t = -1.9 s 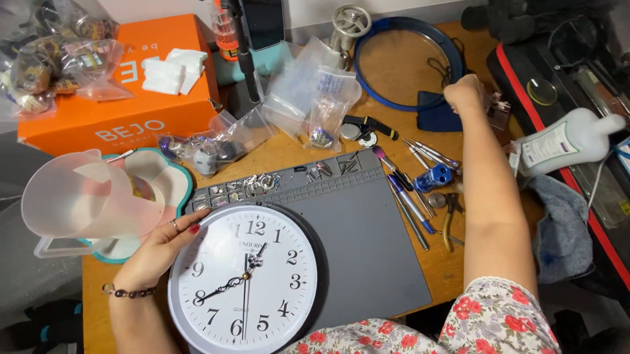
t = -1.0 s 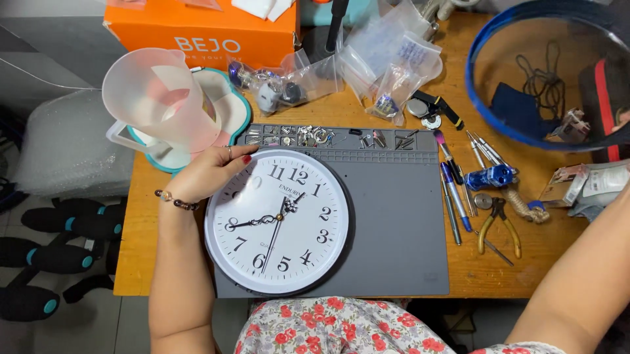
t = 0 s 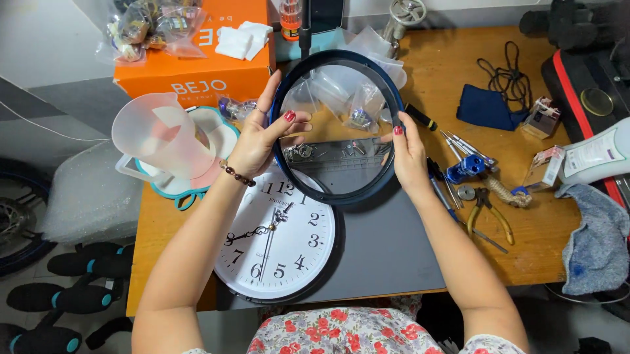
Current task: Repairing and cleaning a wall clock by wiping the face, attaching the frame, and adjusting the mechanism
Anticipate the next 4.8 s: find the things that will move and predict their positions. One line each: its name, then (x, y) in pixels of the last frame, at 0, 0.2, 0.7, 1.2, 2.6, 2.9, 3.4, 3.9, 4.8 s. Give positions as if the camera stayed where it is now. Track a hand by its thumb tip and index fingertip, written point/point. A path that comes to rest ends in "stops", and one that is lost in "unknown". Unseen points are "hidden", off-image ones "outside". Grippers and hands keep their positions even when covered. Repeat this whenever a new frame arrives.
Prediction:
blue clock frame ring: (338, 128) (349, 121) (348, 119) (359, 129) stops
clear round glass cover: (338, 128) (348, 122) (348, 117) (332, 91) (347, 104) (337, 115) (351, 126) (342, 105) (351, 112)
grey-blue cleaning cloth: (595, 241) (595, 241) (595, 241) (595, 241) (352, 145) (329, 81) (304, 104) (381, 77) (365, 91)
left hand: (294, 115)/(277, 77) (306, 112)/(295, 70) (296, 93)/(298, 84) (287, 126)/(296, 100) (233, 121)/(295, 95) (252, 126)/(295, 101) (250, 133)/(309, 113) (229, 133)/(265, 96) (247, 148)/(292, 112)
right hand: (399, 129)/(399, 116) (405, 128)/(404, 123) (415, 114)/(407, 112) (431, 118)/(424, 118) (315, 196)/(313, 177) (297, 132)/(286, 91) (283, 161)/(261, 130) (358, 90)/(390, 44) (322, 133)/(342, 83)

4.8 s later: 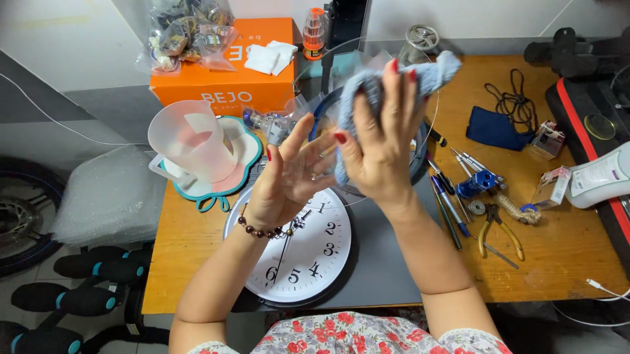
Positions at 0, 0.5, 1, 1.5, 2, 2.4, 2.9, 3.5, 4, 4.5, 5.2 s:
clear round glass cover: (364, 122) (351, 102) (310, 120) (348, 139) (334, 110) (303, 102) (338, 137) (311, 132) (356, 145) (332, 112) (350, 123)
grey-blue cleaning cloth: (384, 98) (445, 113) (305, 167) (320, 151) (376, 102) (306, 161) (317, 144) (344, 115) (536, 104) (603, 251) (594, 268)
left hand: (273, 146)/(313, 117) (241, 121)/(271, 101) (220, 119)/(261, 89) (284, 192)/(324, 142) (234, 160)/(264, 103) (191, 148)/(219, 94) (270, 180)/(276, 181) (187, 182)/(219, 132) (276, 144)/(285, 137) (246, 115)/(265, 116) (258, 122)/(286, 124)
right hand: (340, 136)/(363, 92) (441, 121)/(461, 87) (293, 214)/(281, 210) (292, 203)/(286, 174) (358, 126)/(388, 73) (277, 207)/(264, 175) (283, 188)/(280, 148) (334, 142)/(378, 91) (547, 102)/(592, 80) (586, 243)/(622, 237) (453, 142)/(430, 132)

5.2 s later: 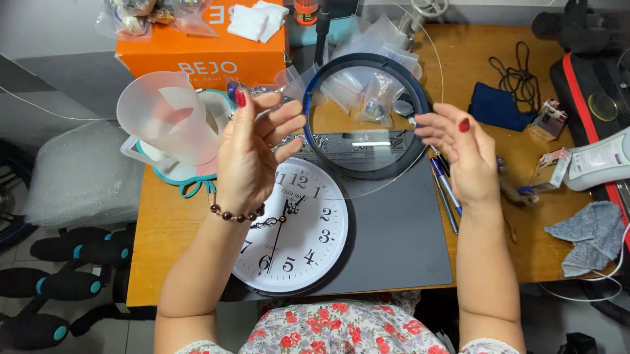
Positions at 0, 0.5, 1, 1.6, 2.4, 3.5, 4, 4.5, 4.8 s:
clear round glass cover: (349, 98) (241, 110) (243, 125) (280, 195) (285, 225) (280, 220) (280, 222) (281, 216) (281, 216)
small pink-bristled brush: (444, 156) (444, 156) (444, 156) (436, 143) (353, 197) (339, 199) (343, 207) (360, 178) (350, 184)
left hand: (245, 98)/(277, 99) (120, 128)/(129, 113) (131, 153)/(136, 134) (201, 190)/(226, 190) (211, 217)/(216, 199) (229, 210)/(220, 191) stops
right hand: (462, 119)/(436, 107) (502, 222)/(500, 215) (506, 201)/(500, 191) (441, 151)/(450, 148) (344, 207)/(339, 196) (342, 198)/(341, 188) (343, 205)/(341, 196) (350, 187)/(346, 179) (339, 193)/(338, 182)

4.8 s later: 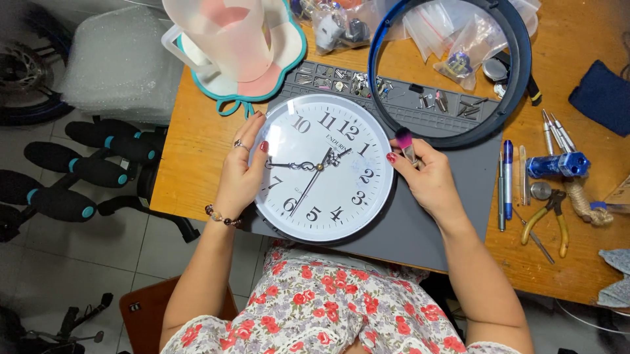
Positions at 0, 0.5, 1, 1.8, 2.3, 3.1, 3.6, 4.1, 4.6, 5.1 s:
blue clock frame ring: (450, 67) (450, 67) (442, 62) (448, 34) (478, 17) (501, 71) (477, 33) outside (517, 32) outside
clear round glass cover: (322, 167) (322, 167) (328, 163) (372, 192) stops
white-faced clock body: (321, 168) (321, 168) (326, 163) (372, 191) stops
small pink-bristled brush: (408, 149) (476, 124) (515, 95) (560, 103) outside (476, 18) outside (458, 91) (507, 7) (462, 102)
left hand: (263, 144)/(263, 116) (264, 144)/(263, 115) (266, 147)/(261, 118) (323, 64)/(311, 23) outside outside outside outside outside outside
right hand: (390, 156)/(392, 143) (453, 125)/(457, 123) (509, 98)/(508, 108) (534, 96)/(525, 128) outside (471, 55)/(472, 51) outside (440, 88)/(444, 85) (515, 51)/(523, 14) (439, 109)/(447, 113)

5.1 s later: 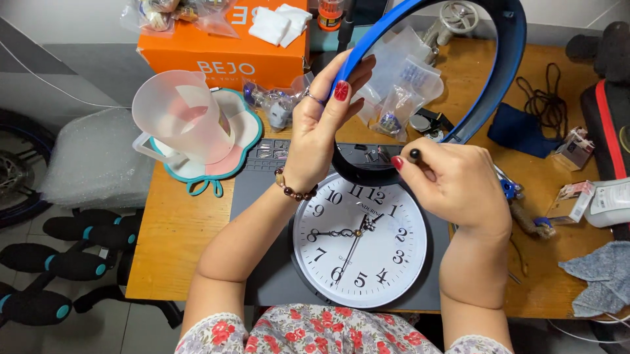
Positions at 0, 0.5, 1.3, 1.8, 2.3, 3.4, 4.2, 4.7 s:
blue clock frame ring: (425, 84) (461, 115) (434, 100) (402, 45) (417, 36) (450, 90) (397, 20) (387, 22)
small pink-bristled brush: (413, 155) (433, 155) (578, 70) (499, 98) (402, 149) (391, 194) (458, 139) (500, 104)
left hand: (346, 89)/(354, 54) (357, 97)/(369, 67) (348, 88)/(358, 52) (288, 82)/(283, 36) (304, 93)/(296, 46) (340, 78)/(354, 46) (263, 68)/(261, 26) (237, 57)/(256, 27)
right hand: (399, 162)/(406, 163) (427, 162)/(424, 152) (535, 82)/(540, 74) (477, 99)/(484, 103) (416, 115)/(412, 127) (386, 191)/(378, 182) (450, 145)/(448, 135) (509, 105)/(505, 106)

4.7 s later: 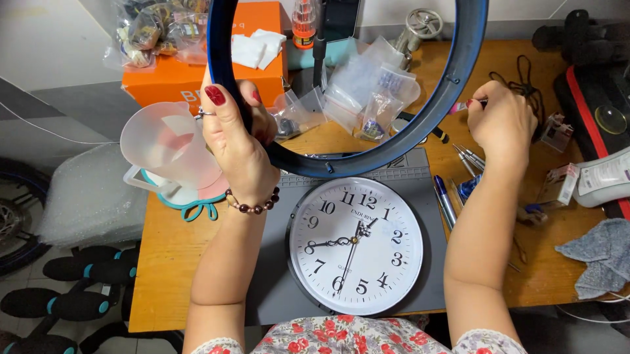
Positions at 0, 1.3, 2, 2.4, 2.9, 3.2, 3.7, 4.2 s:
blue clock frame ring: (346, 44) (422, 132) (356, 233) (352, 232) (357, 233) (357, 229) (351, 215) (360, 218)
small pink-bristled brush: (470, 104) hidden (437, 121) stops
left hand: (211, 90)/(228, 60) (230, 197)/(244, 190) (286, 224)/(288, 211) stops
right hand: (479, 103)/(476, 104) (439, 248)/(462, 218) (332, 314)/(350, 303) (314, 310)/(314, 287) (292, 300)/(289, 297) (288, 306)/(282, 295) (270, 301)/(275, 290) (285, 314)/(292, 296)

